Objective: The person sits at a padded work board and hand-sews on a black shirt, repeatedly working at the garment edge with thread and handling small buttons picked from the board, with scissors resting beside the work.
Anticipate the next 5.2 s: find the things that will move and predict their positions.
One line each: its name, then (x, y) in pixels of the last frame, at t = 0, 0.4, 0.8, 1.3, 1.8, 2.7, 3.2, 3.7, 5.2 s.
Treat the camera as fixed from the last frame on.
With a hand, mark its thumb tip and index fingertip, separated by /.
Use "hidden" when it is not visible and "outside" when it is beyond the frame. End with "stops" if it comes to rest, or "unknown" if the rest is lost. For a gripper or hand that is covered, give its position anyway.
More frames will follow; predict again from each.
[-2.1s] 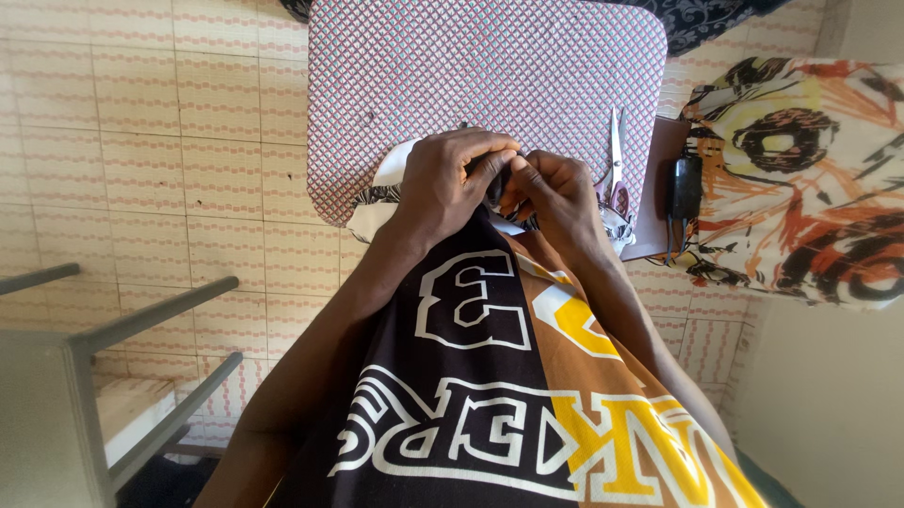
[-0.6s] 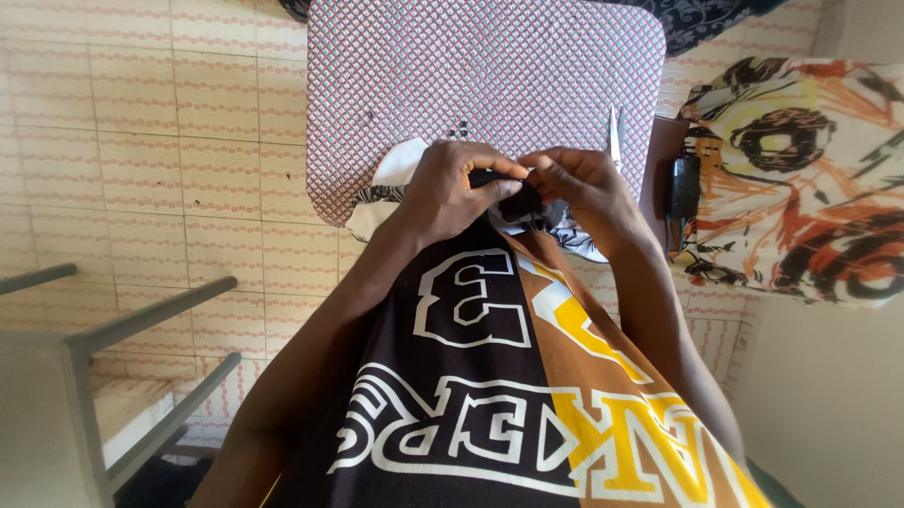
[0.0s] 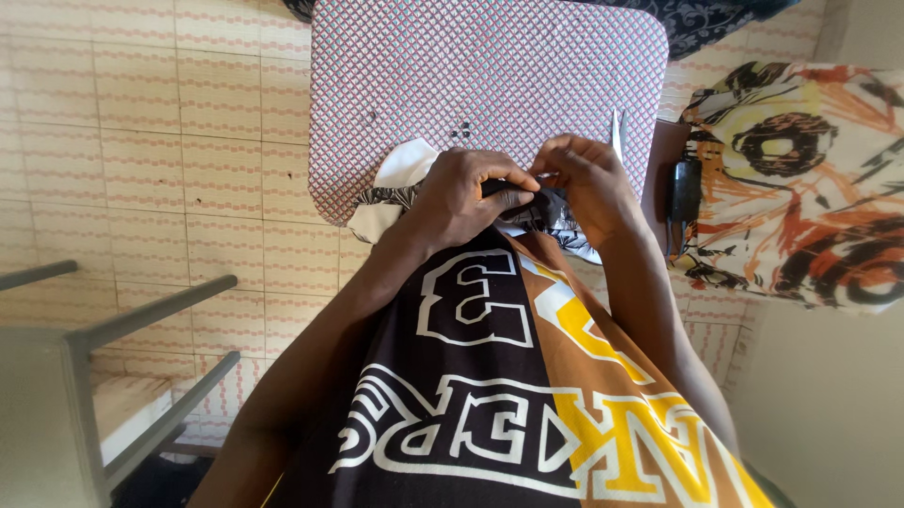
sewing needle with thread: (544, 175) (599, 103) hidden hidden hidden hidden hidden (555, 137) (515, 155)
left hand: (527, 199)/(532, 186) (522, 195)/(526, 184) (520, 192)/(524, 181) (519, 190)/(522, 181) (517, 191)/(519, 179) (513, 188)/(520, 175) (513, 188)/(515, 177) (514, 188)/(514, 177) (507, 168)/(515, 164)
right hand: (553, 147)/(542, 155) (612, 112)/(598, 116) (547, 184)/(551, 171) (582, 131)/(590, 137) (523, 190)/(516, 186) (569, 142)/(581, 120) (526, 175)/(525, 176) (543, 147)/(544, 151) (530, 160)/(518, 161)

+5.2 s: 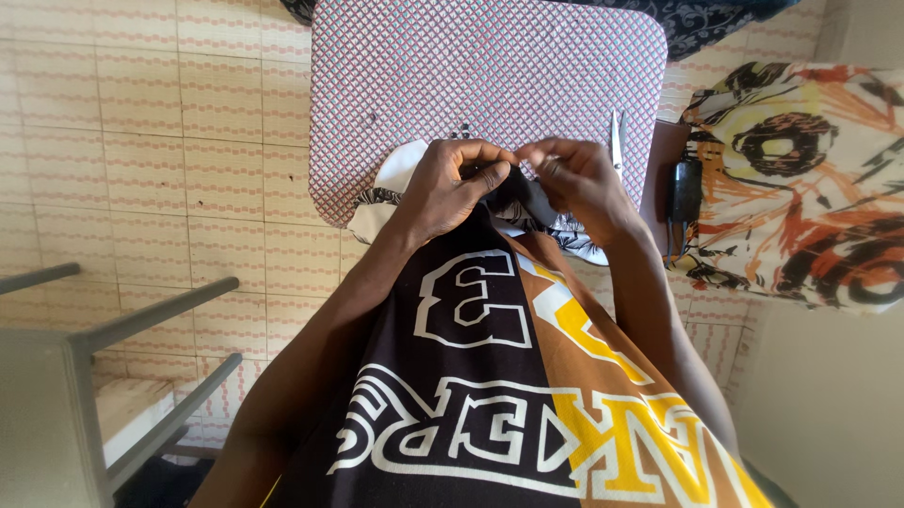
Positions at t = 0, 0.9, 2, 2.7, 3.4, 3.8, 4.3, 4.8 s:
sewing needle with thread: (516, 155) hidden hidden (578, 207) hidden hidden (524, 161) hidden
left hand: (507, 169)/(515, 164) (498, 144)/(487, 195) (516, 174)/(509, 163) (494, 165)/(480, 175) (523, 178)/(524, 185) (530, 181)/(525, 173) (520, 177)/(512, 165) (520, 171)/(514, 160)
right hand: (530, 161)/(519, 161) (537, 173)/(531, 182) (537, 183)/(537, 174) (543, 187)/(558, 183) (553, 170)/(547, 174) (551, 163)/(545, 164) (541, 155)/(527, 155) (537, 165)/(527, 163)

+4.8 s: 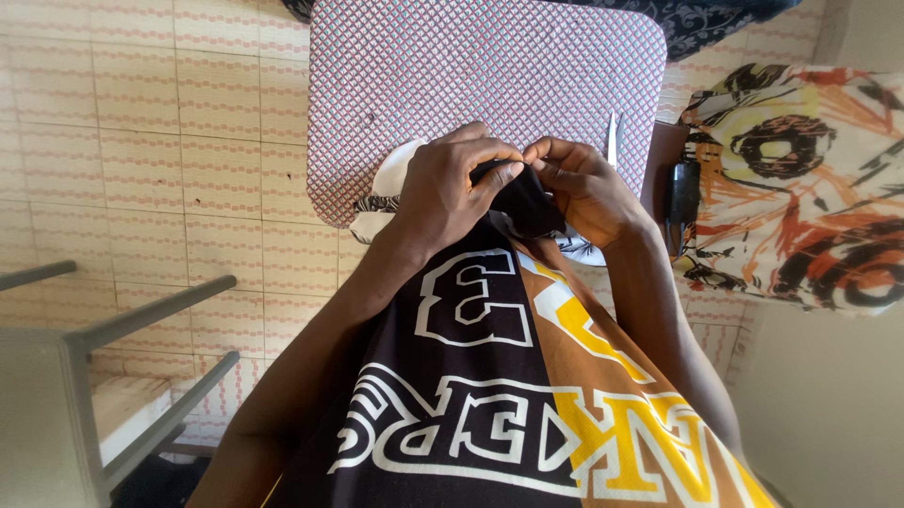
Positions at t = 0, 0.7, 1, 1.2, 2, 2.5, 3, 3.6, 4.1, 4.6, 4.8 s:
sewing needle with thread: hidden hidden hidden hidden hidden hidden (510, 153) (529, 151) (531, 154) (552, 156) (541, 125)
left hand: (520, 169)/(514, 158) (525, 174)/(515, 171) (522, 176)/(521, 176) (518, 173)/(519, 175) (520, 154)/(511, 150) (521, 156)/(514, 153) (514, 156)/(513, 159) (522, 146)/(517, 153) (529, 159)/(523, 161) (521, 149)/(512, 153) (514, 153)/(507, 162)
right hand: (538, 163)/(528, 161) (536, 169)/(526, 171) (538, 168)/(525, 160) (530, 163)/(518, 168) (520, 171)/(511, 161) (523, 173)/(517, 168) (523, 160)/(522, 150) (540, 158)/(544, 148) (537, 158)/(542, 153) (558, 162)/(554, 161) (601, 131)/(586, 137)

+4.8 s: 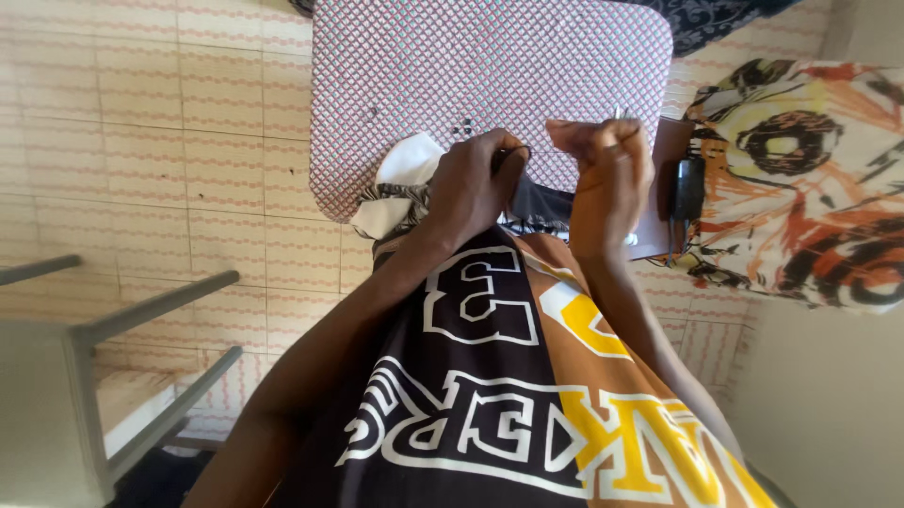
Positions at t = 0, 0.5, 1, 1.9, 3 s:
left hand: (521, 152)/(515, 161) (499, 144)/(499, 153) (507, 143)/(509, 151) (502, 147)/(501, 152) (497, 145)/(494, 152)
right hand: (611, 131)/(596, 136) (643, 150)/(631, 133) (600, 145)/(603, 143) (640, 127)/(628, 129) (599, 134)/(594, 137)

